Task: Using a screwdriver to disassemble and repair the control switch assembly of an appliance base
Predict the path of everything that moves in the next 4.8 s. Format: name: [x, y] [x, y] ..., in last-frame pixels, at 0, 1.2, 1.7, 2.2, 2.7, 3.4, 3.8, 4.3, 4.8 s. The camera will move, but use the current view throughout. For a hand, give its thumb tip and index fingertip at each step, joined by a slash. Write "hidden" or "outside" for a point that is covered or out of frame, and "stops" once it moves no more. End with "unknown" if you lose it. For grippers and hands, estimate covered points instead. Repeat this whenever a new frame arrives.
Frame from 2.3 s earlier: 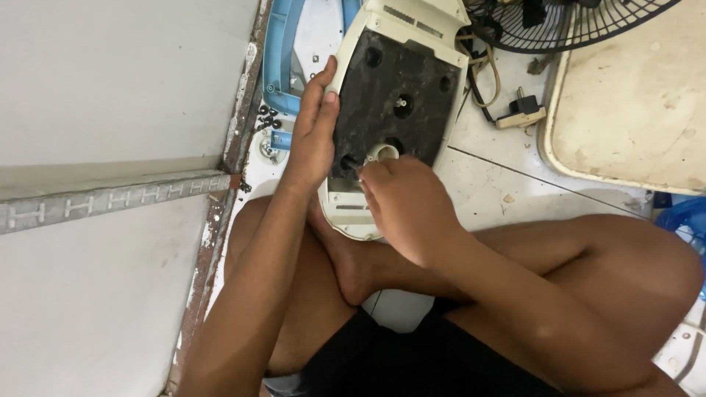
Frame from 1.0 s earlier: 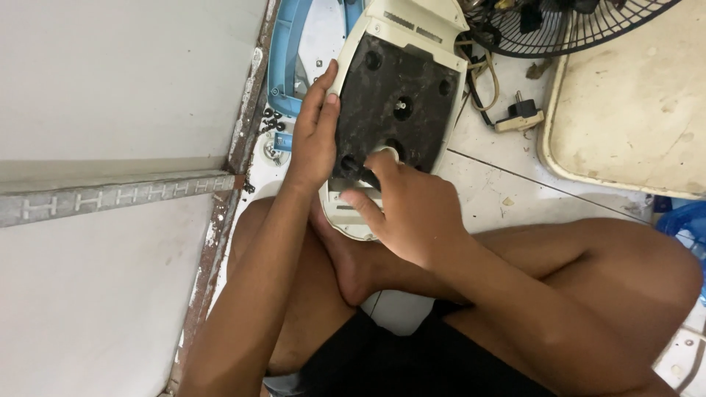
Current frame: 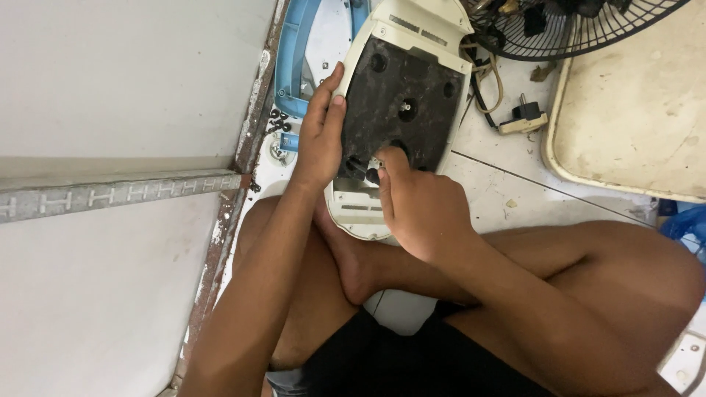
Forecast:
black screwdriver handle: [374, 175] [391, 174] [424, 160] [406, 166] [404, 166] [383, 169] [395, 169] [394, 165] [417, 168]
metal screwdriver shaft: [360, 167] [362, 164] [379, 158] [368, 161] [366, 161] [363, 163] [362, 162] [363, 160] [377, 162]
right hand: [388, 176]/[387, 157] [391, 187]/[384, 167] [416, 173]/[413, 158] [400, 180]/[398, 166] [397, 179]/[396, 165] [391, 166]/[387, 144] [388, 183]/[374, 157] [390, 180]/[379, 154] [407, 181]/[394, 158]

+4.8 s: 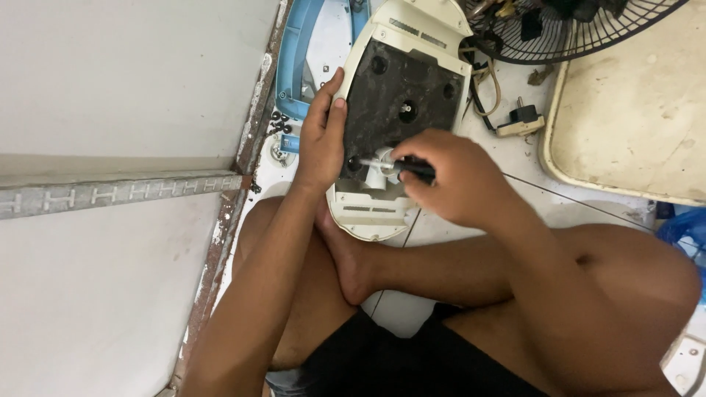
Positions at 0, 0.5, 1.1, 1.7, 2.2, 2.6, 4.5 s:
cream appliance base with black plate: [400, 114] [415, 110] [418, 112] [414, 119] stops
black screwdriver handle: [417, 170] [494, 119] [492, 120] [492, 119] [519, 115] outside hidden
metal screwdriver shaft: [377, 163] [448, 95] [450, 99] [453, 96] [493, 76] outside hidden
left hand: [340, 105]/[342, 75] [361, 162]/[361, 150] [369, 166]/[369, 144] [369, 166]/[364, 164] [357, 219]/[357, 201] [237, 342]/[230, 328] outside
right hand: [407, 182]/[395, 160] [480, 121]/[477, 99] [481, 125]/[476, 105] [481, 123]/[475, 105] [497, 114]/[499, 122] outside unknown

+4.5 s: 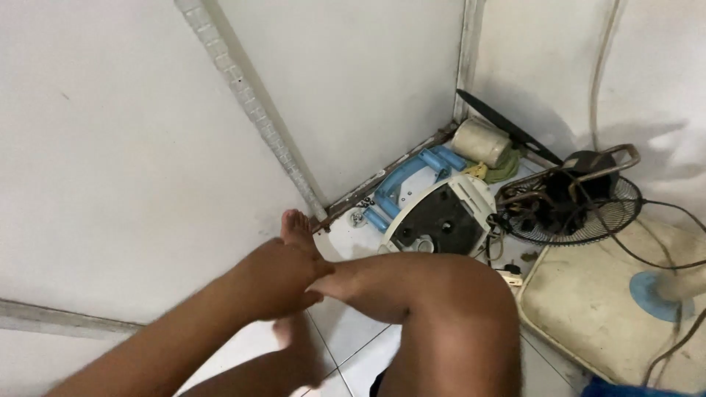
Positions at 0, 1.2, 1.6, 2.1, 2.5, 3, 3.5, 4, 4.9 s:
cream appliance base with black plate: [440, 225] [428, 209] [431, 210] [428, 207] stops
black screwdriver handle: hidden hidden [427, 228] [415, 228] [411, 226] [413, 221] [410, 222] [422, 227] [459, 251]
left hand: [312, 296]/[320, 277] [390, 224]/[380, 199] [392, 216]/[389, 194] [388, 214]/[386, 192] [388, 214]/[385, 191] [387, 214]/[385, 190] [387, 213]/[385, 190] [391, 219]/[392, 190] [387, 211]/[394, 208]

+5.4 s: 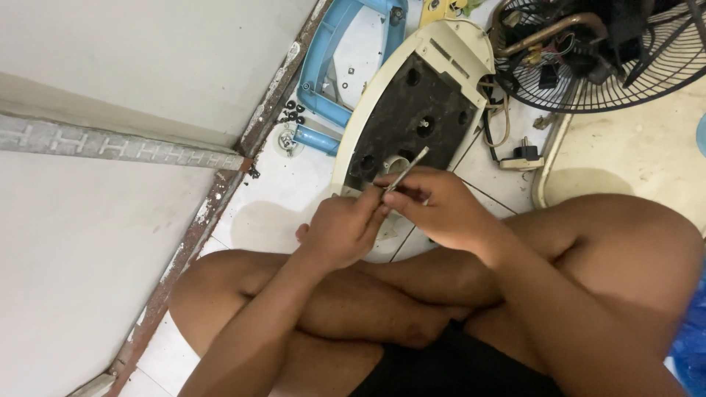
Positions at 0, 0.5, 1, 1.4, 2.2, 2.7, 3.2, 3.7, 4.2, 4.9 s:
black screwdriver handle: [415, 195] [432, 244] stops
metal screwdriver shaft: [406, 170] [383, 174] [381, 170] [382, 167] [377, 159] [374, 157] [375, 157] [377, 163] [374, 175] [374, 178]
left hand: [381, 208]/[380, 203] [344, 171]/[347, 166] [341, 170]/[345, 165] [343, 173]/[349, 167] [346, 173]/[352, 167] [346, 173]/[352, 168] [348, 175]/[351, 168] [352, 185]/[349, 167] stops
right hand: [390, 200]/[382, 191] [401, 182]/[397, 181] [394, 176]/[391, 179] [395, 174]/[390, 172] [395, 163]/[391, 159] [392, 163]/[388, 161] [390, 148]/[389, 156] [392, 169]/[396, 174] [383, 187]/[384, 188] [376, 179]/[376, 181]

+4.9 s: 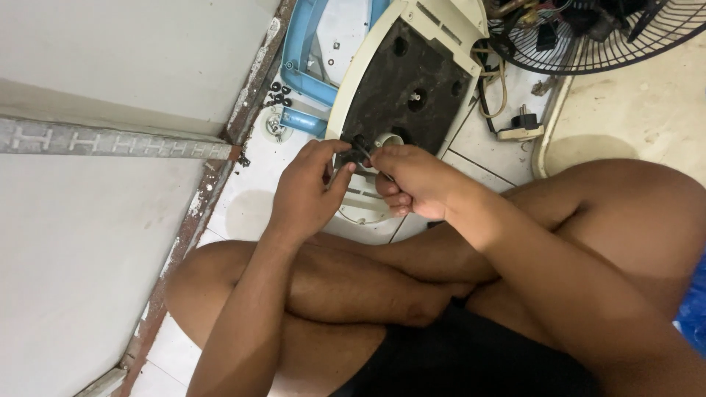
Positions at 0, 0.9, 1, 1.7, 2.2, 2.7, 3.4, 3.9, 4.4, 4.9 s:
metal screwdriver shaft: [368, 158] [364, 156] [363, 157] [358, 166] [372, 144] [371, 145] [374, 146] [391, 142] [416, 122] [421, 104]
left hand: [348, 165]/[344, 150] [349, 167]/[346, 149] [350, 170]/[345, 147] [343, 171]/[343, 144] [344, 170]/[347, 144] [343, 168]/[347, 144] [349, 166]/[349, 149] [366, 153]/[357, 141] [327, 135]/[319, 133] [262, 133]/[264, 131]
right hand: [371, 159]/[371, 161] [372, 165]/[363, 165] [371, 166]/[360, 168] [368, 179]/[353, 181] [383, 154]/[389, 150] [387, 155]/[392, 158] [388, 151]/[388, 148] [406, 143]/[401, 136] [425, 132]/[422, 119] [428, 113]/[428, 104]

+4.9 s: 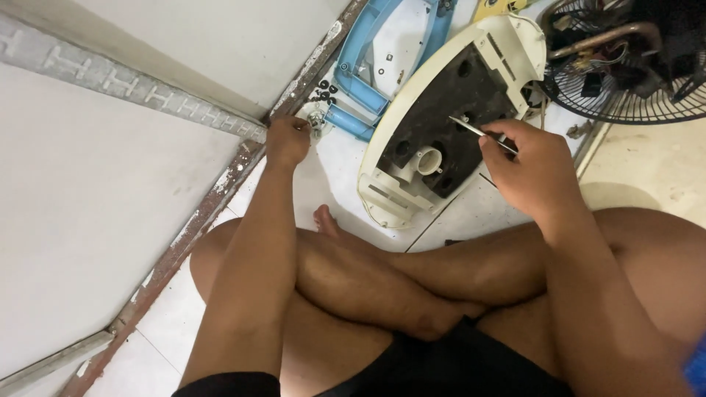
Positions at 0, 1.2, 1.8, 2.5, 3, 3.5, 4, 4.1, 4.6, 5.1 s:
black screwdriver handle: [452, 243] [452, 243] [471, 234] [503, 220] [436, 159] [383, 121] [384, 124] [385, 123] [397, 133] [417, 151]
metal screwdriver shaft: [481, 133] [520, 107] [640, 133] [655, 144] [522, 127] [431, 147] [432, 155] [433, 155] [448, 160] [474, 165]
left hand: [303, 129]/[305, 127] [333, 109]/[332, 101] [477, 253]/[485, 242] [496, 242]/[520, 202] [436, 179]/[431, 123] [371, 114]/[364, 96] [377, 118]/[361, 97] [380, 119]/[360, 96] [396, 129]/[376, 106] [421, 150]/[413, 127]
right hand: [487, 144]/[486, 135] [542, 131]/[531, 134] [652, 161]/[634, 177] [642, 158]/[648, 134] [519, 141]/[517, 119] [449, 172]/[436, 156] [451, 176]/[438, 161] [452, 176]/[438, 162] [466, 174]/[471, 149] [471, 154]/[478, 149]

